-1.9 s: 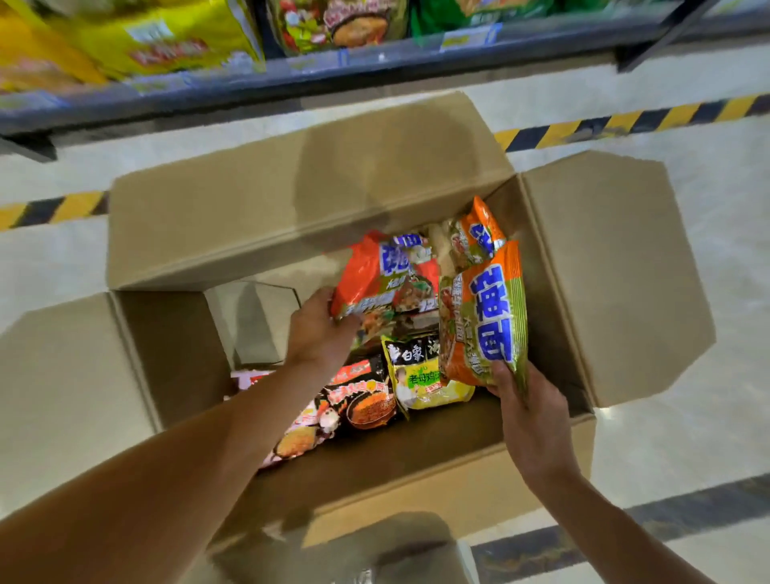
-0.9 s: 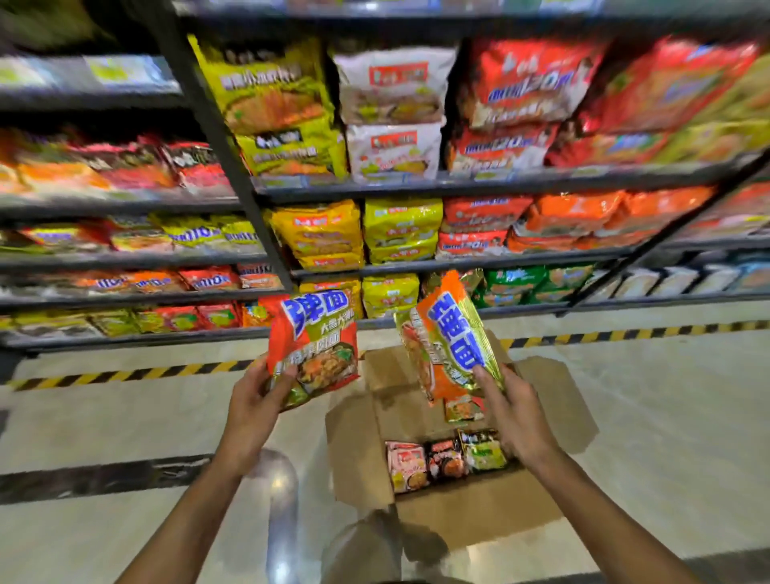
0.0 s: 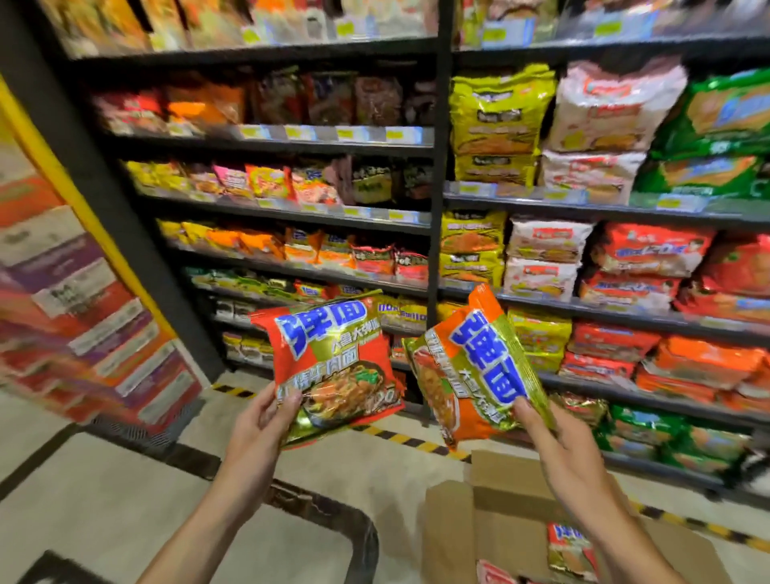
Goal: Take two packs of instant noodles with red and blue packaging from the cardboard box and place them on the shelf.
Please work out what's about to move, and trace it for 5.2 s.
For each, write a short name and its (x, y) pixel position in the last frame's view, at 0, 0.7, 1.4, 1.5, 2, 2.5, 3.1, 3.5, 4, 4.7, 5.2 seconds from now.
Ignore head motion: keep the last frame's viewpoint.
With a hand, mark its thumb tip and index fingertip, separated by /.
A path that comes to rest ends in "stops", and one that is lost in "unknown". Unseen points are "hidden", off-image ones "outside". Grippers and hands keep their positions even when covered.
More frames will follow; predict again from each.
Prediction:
red and green noodle pack with blue lettering: (333, 366) (128, 307) (206, 197) (216, 188) (231, 114) (264, 93) (283, 108) (273, 104) stops
orange and green noodle pack with blue lettering: (476, 370) (279, 297) (305, 197) (310, 188) (308, 146) (301, 119) (320, 88) (318, 85) (315, 115) (330, 109) (332, 105)
left hand: (306, 395)/(306, 377) (78, 329)/(107, 318) (184, 207)/(185, 201) (190, 191)/(194, 192) (212, 129)/(208, 116) (240, 111)/(235, 92) (261, 110)/(254, 112) (252, 104)/(248, 112) (252, 105)/(243, 95) (282, 117)/(292, 109) (269, 113)/(277, 112)
right hand: (519, 406)/(504, 406) (263, 300)/(278, 307) (308, 193)/(302, 197) (313, 184)/(307, 189) (304, 144)/(301, 148) (294, 117)/(288, 120) (318, 91)/(312, 93) (323, 80)/(310, 77) (316, 79)/(310, 83) (324, 82)/(343, 75) (292, 112)/(305, 106)

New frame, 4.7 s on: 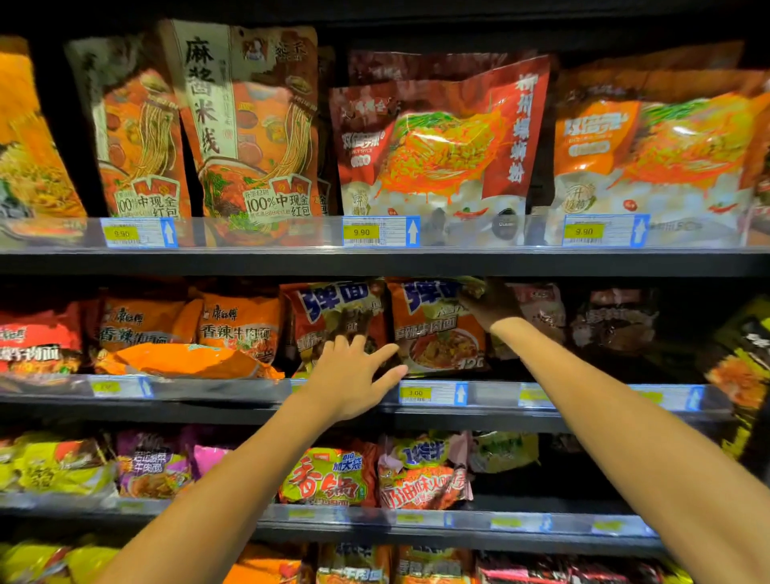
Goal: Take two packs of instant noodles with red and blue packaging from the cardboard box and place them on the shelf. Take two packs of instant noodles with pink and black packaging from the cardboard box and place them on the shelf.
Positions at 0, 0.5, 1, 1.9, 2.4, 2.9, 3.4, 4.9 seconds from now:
orange noodle pack with black lettering: (186, 361) (186, 361) (186, 361) (214, 330) (200, 336) hidden hidden hidden
left hand: (402, 368)/(394, 340) (378, 364)/(356, 341) (309, 397)/(318, 363) (217, 355)/(225, 339) (279, 395)/(293, 364) outside unknown
right hand: (455, 294)/(475, 280) (425, 358)/(429, 337) (356, 367)/(360, 321) (247, 335)/(287, 350) (361, 377)/(376, 352) outside unknown

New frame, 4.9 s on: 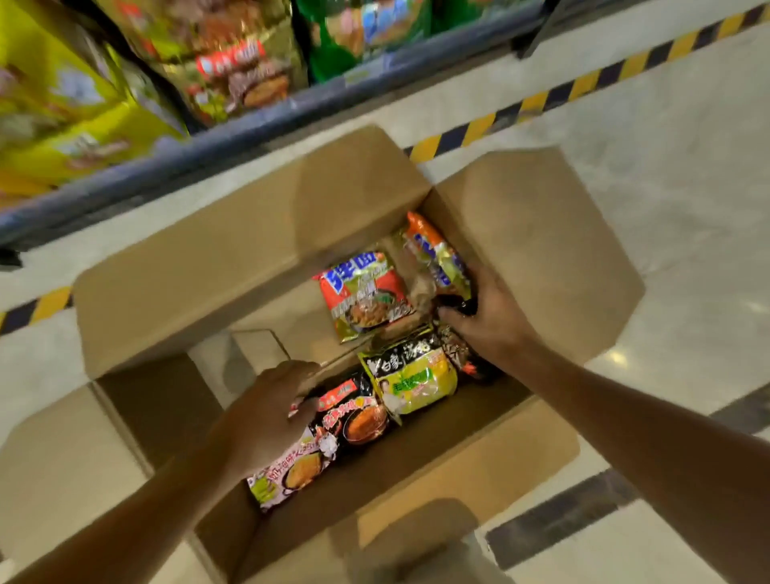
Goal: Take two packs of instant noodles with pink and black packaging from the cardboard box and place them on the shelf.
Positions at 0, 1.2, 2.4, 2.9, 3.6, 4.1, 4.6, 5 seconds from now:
red and green noodle pack with blue lettering: (365, 293) (368, 294) outside hidden hidden hidden hidden hidden
orange and green noodle pack with blue lettering: (434, 259) (435, 285) (366, 405) hidden hidden hidden hidden hidden
left hand: (315, 393)/(317, 360) (360, 313)/(334, 313) outside unknown
right hand: (437, 309)/(460, 267) (465, 307)/(457, 290) (507, 531)/(474, 467) unknown

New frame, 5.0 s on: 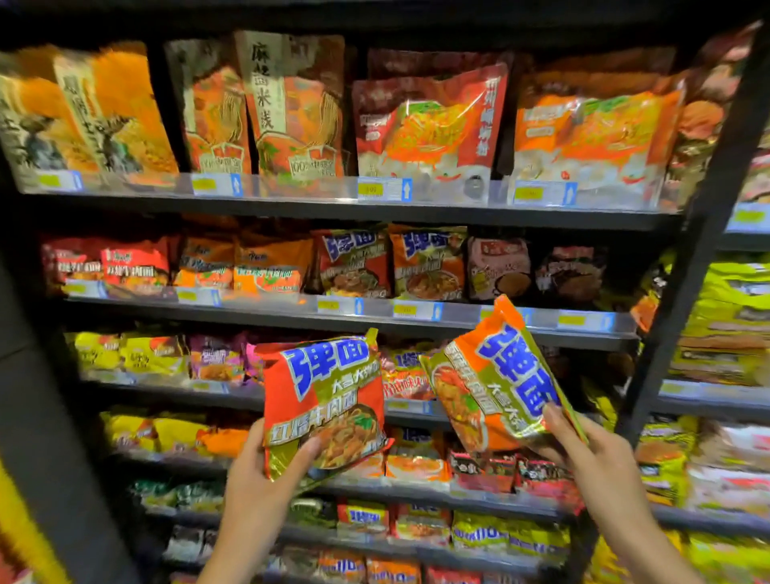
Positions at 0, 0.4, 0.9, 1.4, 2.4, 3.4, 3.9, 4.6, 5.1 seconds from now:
red and green noodle pack with blue lettering: (324, 407) (320, 313) (341, 259) (362, 265) (344, 268) (344, 268) (344, 268) (344, 268) hidden
orange and green noodle pack with blue lettering: (499, 383) (467, 286) (460, 253) (464, 250) (424, 255) (420, 266) (418, 269) (418, 269) hidden
left hand: (319, 441)/(300, 414) (313, 338)/(299, 311) (320, 276)/(313, 250) (341, 273)/(331, 268) (395, 297)/(403, 264) (362, 300)/(363, 275) (365, 303)/(364, 281) (424, 486)/(445, 461) outside
right hand: (548, 414)/(531, 416) (511, 305)/(502, 316) (497, 264)/(488, 273) (499, 263)/(494, 262) (475, 251)/(456, 224) (414, 289)/(424, 270) (422, 292)/(432, 266) (502, 529)/(522, 483) outside

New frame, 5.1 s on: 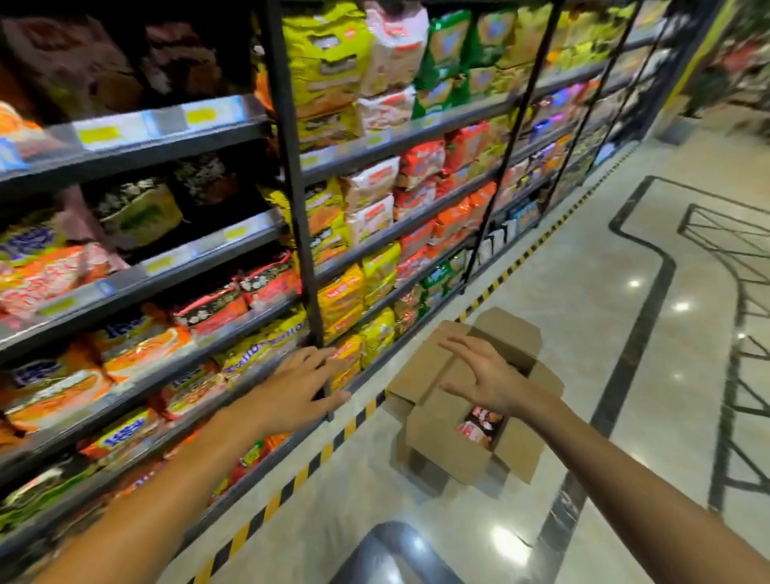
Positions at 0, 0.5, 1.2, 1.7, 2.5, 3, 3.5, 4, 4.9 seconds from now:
pink noodle pack: (474, 434) (474, 434) (474, 434) (474, 434) (474, 434) (477, 432) (461, 407) (459, 401) (445, 299)
black noodle pack with red label: (486, 419) (486, 419) (486, 419) (486, 419) (486, 419) (486, 419) (486, 419) (491, 420) (487, 300)
left hand: (350, 392)/(349, 358) (573, 396)/(561, 371) (509, 330)/(500, 318) (501, 342)/(490, 335) (472, 424)/(456, 419) (475, 434)/(462, 434) (466, 414)/(459, 411) (462, 409)/(455, 405) (440, 308)/(429, 305)
right hand: (437, 380)/(439, 340) (658, 401)/(650, 365) (587, 319)/(579, 302) (531, 324)/(520, 316) (500, 398)/(492, 396) (498, 409)/(487, 403) (484, 408)/(467, 394) (497, 405)/(486, 405) (496, 288)/(489, 288)

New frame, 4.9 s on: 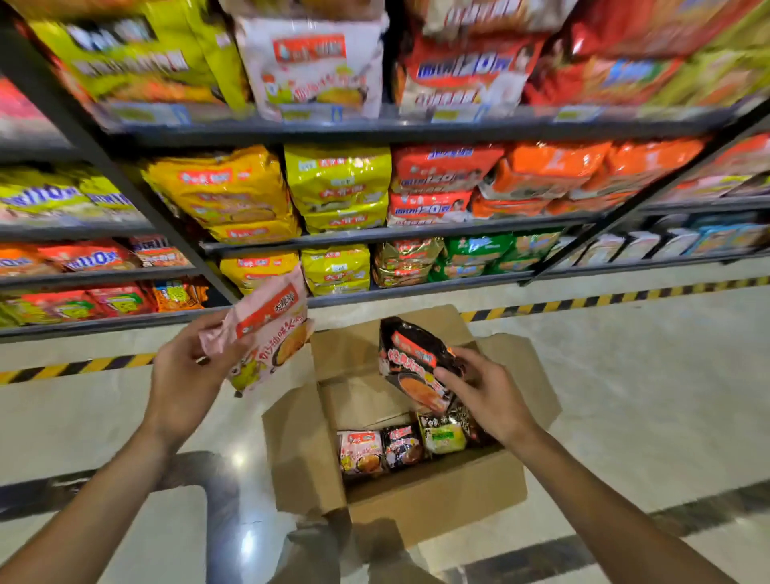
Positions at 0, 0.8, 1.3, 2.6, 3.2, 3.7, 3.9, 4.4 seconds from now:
pink noodle pack: (265, 330) (1, 576) hidden hidden hidden hidden hidden hidden
black noodle pack with red label: (420, 367) (497, 499) hidden hidden hidden hidden hidden hidden
left hand: (250, 338)/(242, 316) outside unknown
right hand: (436, 371)/(440, 352) outside/(636, 529) unknown

